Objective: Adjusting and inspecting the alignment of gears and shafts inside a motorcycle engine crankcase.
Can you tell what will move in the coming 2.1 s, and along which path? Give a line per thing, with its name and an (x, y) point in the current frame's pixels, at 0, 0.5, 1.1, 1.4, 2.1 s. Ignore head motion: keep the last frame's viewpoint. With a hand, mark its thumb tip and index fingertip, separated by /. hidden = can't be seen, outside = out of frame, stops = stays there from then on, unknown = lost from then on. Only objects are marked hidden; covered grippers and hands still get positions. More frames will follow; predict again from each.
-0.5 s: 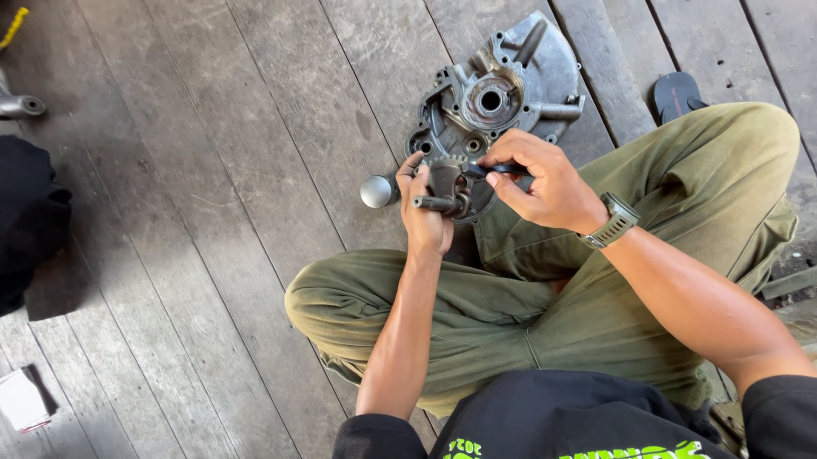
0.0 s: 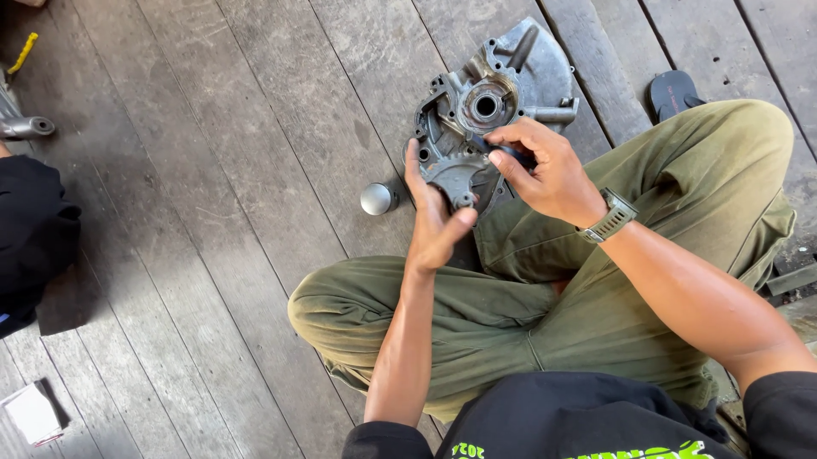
small dark blue brush: (508, 152) (504, 154) (501, 166) (489, 187) (510, 160)
left hand: (478, 217)/(412, 142) (474, 194)/(413, 147) (483, 197)/(432, 158) (482, 195)/(433, 153) (480, 196)/(427, 152)
right hand: (497, 149)/(488, 137) (509, 162)/(499, 148) (508, 171)/(496, 171) (486, 192)/(482, 191) (508, 168)/(507, 167)

